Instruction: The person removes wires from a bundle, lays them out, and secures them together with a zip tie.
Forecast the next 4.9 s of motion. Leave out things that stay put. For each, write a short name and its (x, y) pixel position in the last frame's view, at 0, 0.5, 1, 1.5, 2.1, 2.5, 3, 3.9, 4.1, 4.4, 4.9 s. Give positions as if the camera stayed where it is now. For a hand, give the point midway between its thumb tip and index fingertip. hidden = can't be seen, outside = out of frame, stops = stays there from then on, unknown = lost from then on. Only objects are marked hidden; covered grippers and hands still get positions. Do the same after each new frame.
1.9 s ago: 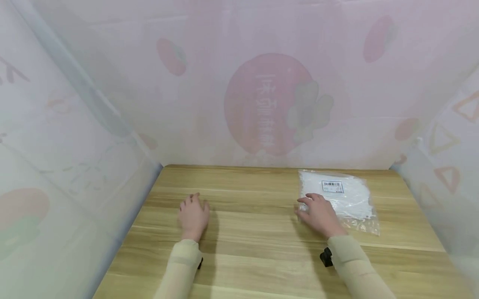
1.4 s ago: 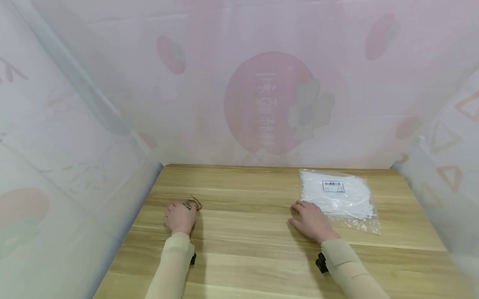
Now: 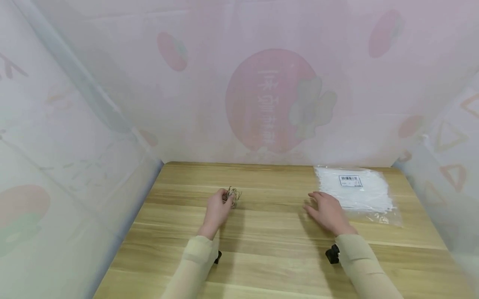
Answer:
coiled bundle of colored wires: (232, 196) (248, 202) (263, 214) (265, 214) (265, 215) (264, 220) (263, 222) (260, 221) (258, 220) (255, 218) (247, 217)
left hand: (227, 195) (242, 199) (260, 210) (261, 211) (261, 212) (260, 215) (259, 218) (256, 217) (254, 215) (249, 211) (243, 212)
right hand: (300, 199) (276, 201) (261, 204) (268, 203) (265, 205) (272, 202) (278, 203) (275, 207) (279, 205) (280, 206) (284, 206)

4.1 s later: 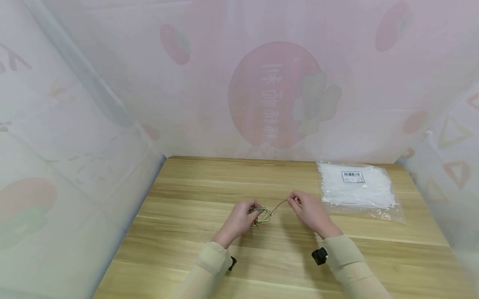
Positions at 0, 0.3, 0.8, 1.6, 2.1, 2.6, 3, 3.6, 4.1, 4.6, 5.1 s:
coiled bundle of colored wires: (260, 215) (257, 213) (249, 212) (243, 219) (240, 220) (218, 217) (199, 214) (193, 212) stops
left hand: (256, 211) (251, 206) (245, 208) (238, 217) (233, 219) (212, 217) (193, 212) (178, 205) (198, 193) (243, 204) (262, 212)
right hand: (281, 201) (282, 202) (286, 202) (286, 202) (290, 201) (294, 200) (293, 202) (293, 203) (292, 203) (287, 203) (282, 204)

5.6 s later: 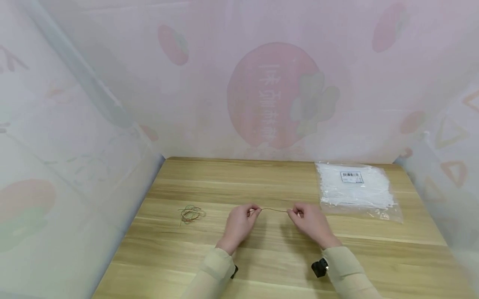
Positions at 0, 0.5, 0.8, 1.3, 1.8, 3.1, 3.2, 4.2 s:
left hand: (254, 209) (246, 214) (243, 214) (244, 213) (243, 211) (241, 207) (239, 206) (234, 206)
right hand: (284, 214) (290, 214) (293, 214) (299, 216) stops

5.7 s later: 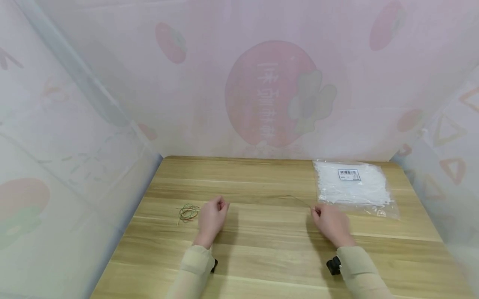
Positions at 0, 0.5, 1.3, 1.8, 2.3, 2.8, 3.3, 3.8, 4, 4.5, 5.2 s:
brown wire: (274, 197) (274, 217) (278, 211) (275, 210) (272, 205) (275, 206) (270, 206) (271, 206) (269, 205) (266, 198) (267, 195)
left hand: (221, 206) (242, 209) (242, 223) (236, 213) (231, 209) (232, 210) (224, 206) (227, 208) (223, 207) stops
right hand: (307, 214) (298, 212) (299, 206) (304, 213) (305, 211) (308, 209) (304, 212) (306, 209) (304, 209) (297, 210) (293, 212)

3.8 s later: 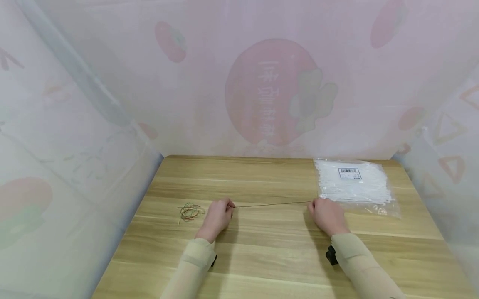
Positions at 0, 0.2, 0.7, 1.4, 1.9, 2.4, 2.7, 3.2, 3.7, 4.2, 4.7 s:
coiled bundle of colored wires: (190, 212) (190, 212) (190, 212) (190, 212) (190, 212) (190, 212) (190, 212) (194, 211) (198, 215) stops
brown wire: (272, 204) (270, 203) (266, 197) (267, 194) stops
left hand: (227, 207) (224, 206) (223, 202) (226, 203) (224, 203) (201, 199) (184, 200) (180, 205) (187, 209) (194, 212) (194, 212)
right hand: (306, 208) (305, 208) (298, 209) (294, 210) (293, 211) (293, 213) (293, 214) (291, 218) stops

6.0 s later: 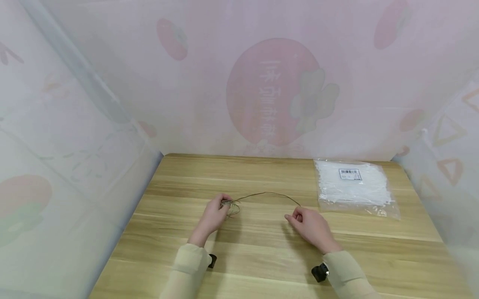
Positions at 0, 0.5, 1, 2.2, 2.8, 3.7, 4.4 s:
coiled bundle of colored wires: (231, 206) (250, 209) (262, 214) (255, 215) (236, 208) (200, 213) (199, 214)
left hand: (225, 202) (244, 203) (255, 207) (248, 207) (229, 202) (192, 209) (189, 200)
right hand: (283, 219) (268, 210) (266, 208) (268, 209) (276, 207) stops

